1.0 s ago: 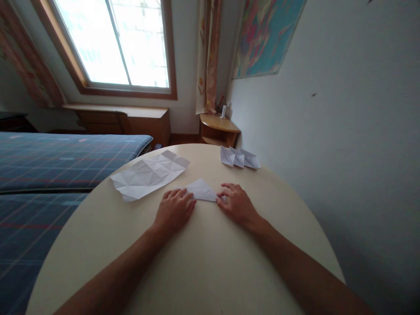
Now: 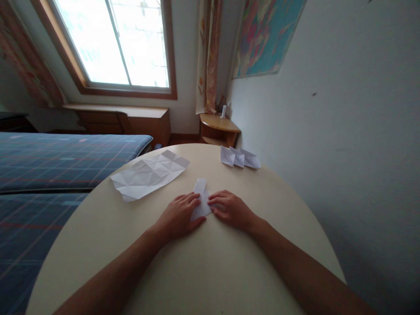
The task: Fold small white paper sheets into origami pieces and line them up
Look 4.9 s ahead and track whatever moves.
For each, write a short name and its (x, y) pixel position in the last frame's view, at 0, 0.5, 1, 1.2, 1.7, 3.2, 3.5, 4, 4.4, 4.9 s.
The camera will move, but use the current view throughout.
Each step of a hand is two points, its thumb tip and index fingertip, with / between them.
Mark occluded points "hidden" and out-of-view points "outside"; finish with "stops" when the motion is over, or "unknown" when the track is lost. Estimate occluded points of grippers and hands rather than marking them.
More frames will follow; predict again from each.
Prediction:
white origami paper piece: (203, 200) (205, 197) (208, 197) (210, 200) (210, 201) (203, 191) stops
left hand: (204, 218)/(203, 204) (200, 210)/(206, 206) (198, 211)/(208, 208) (196, 209)/(208, 206) (192, 209)/(204, 202) (185, 194)/(184, 191) (183, 195)/(183, 190) (183, 195)/(183, 195) stops
right hand: (213, 209)/(206, 205) (212, 214)/(205, 204) (213, 210)/(211, 210) (212, 216)/(206, 197) (220, 199)/(215, 197) (223, 194)/(219, 188) (223, 193)/(222, 187) (223, 193)/(222, 193) (223, 194)/(221, 194) (222, 196)/(217, 193)

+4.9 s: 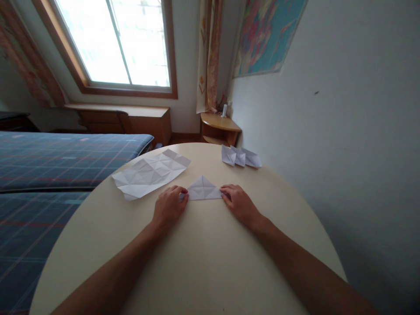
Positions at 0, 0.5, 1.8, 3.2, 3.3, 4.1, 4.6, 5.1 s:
white origami paper piece: (203, 190) (202, 188) (205, 188) (203, 217) (204, 217) (207, 225) stops
left hand: (186, 194)/(187, 194) (188, 196)/(189, 193) (205, 211)/(202, 196) (197, 204)/(206, 198) (200, 206)/(208, 199) (201, 214)/(210, 203) stops
right hand: (223, 195)/(218, 191) (210, 207)/(215, 189) (207, 211)/(208, 192) (213, 215)/(204, 201) (213, 214)/(205, 193) (209, 213)/(205, 197) (208, 212)/(209, 194) (209, 207)/(211, 191)

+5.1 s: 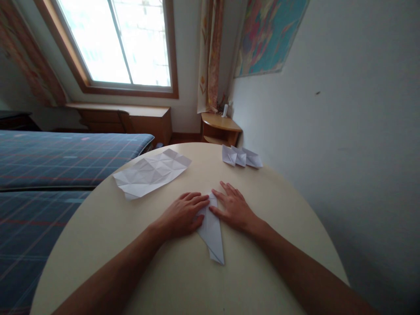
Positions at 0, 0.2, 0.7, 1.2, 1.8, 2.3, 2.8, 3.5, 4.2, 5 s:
white origami paper piece: (209, 225) (208, 214) (199, 202) (198, 202) (199, 202) (198, 202) (198, 201) (199, 202) (205, 215) (210, 210)
left hand: (201, 215)/(213, 203) (199, 210)/(204, 197) (188, 199)/(188, 191) (192, 200)/(192, 191) (205, 212)/(196, 191) (203, 210)/(195, 191) (202, 209)/(194, 190) (202, 210)/(194, 191) (203, 230)/(212, 201) (204, 226)/(208, 221)
right hand: (210, 207)/(212, 191) (212, 201)/(211, 194) (213, 212)/(213, 211) (212, 209)/(210, 209) (209, 215)/(209, 214) (212, 216)/(208, 218) (212, 217)/(206, 217) (219, 218)/(219, 223) (219, 209)/(206, 203) (219, 207)/(214, 184)

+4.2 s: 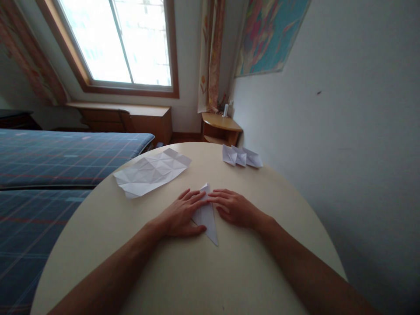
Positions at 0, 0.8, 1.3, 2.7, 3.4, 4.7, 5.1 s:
white origami paper piece: (205, 214) (210, 209) (208, 201) (207, 189) (209, 189) (210, 198) (208, 197)
left hand: (203, 229)/(212, 200) (204, 225)/(208, 220) (197, 207)/(199, 207) (191, 196)/(191, 197) (191, 197)/(192, 196) (196, 193)/(196, 181) (202, 202)/(205, 190)
right hand: (219, 208)/(206, 202) (219, 206)/(214, 183) (216, 202)/(220, 189) (223, 196)/(221, 190) (229, 188)/(224, 186) (218, 201)/(210, 201) (212, 212)/(208, 205)

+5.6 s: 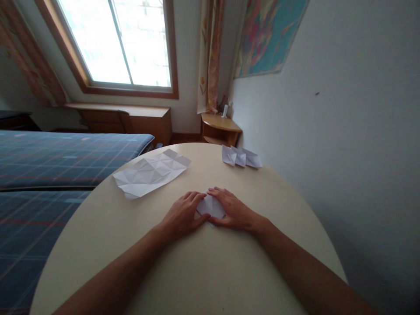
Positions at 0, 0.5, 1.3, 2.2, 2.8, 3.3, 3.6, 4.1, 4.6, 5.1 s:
left hand: (206, 215)/(208, 198) (206, 220)/(209, 200) (202, 209)/(201, 197) (205, 216)/(208, 200) (204, 217)/(210, 204) (205, 218)/(212, 204) (206, 218)/(211, 204) (203, 216)/(209, 202) (202, 211)/(206, 200) (201, 209)/(203, 198)
right hand: (210, 221)/(207, 193) (210, 226)/(207, 195) (211, 207)/(210, 190) (209, 218)/(206, 195) (208, 223)/(208, 194) (208, 220)/(210, 192) (208, 220)/(209, 192) (209, 219)/(208, 199) (209, 215)/(206, 206) (209, 214)/(204, 210)

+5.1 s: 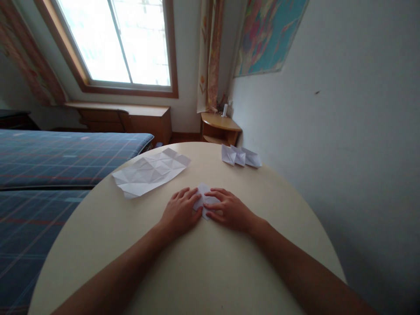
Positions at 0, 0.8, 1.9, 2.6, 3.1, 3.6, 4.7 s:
left hand: (200, 208)/(203, 197) (200, 208)/(202, 197) (196, 207)/(202, 195) (197, 208)/(203, 199) (198, 205)/(203, 202) (194, 197)/(195, 198) (196, 201)/(202, 198)
right hand: (209, 213)/(203, 209) (213, 203)/(210, 204) (210, 217)/(207, 201) (210, 217)/(206, 201) (212, 201)/(208, 201) (218, 194)/(214, 194) (215, 202)/(208, 194)

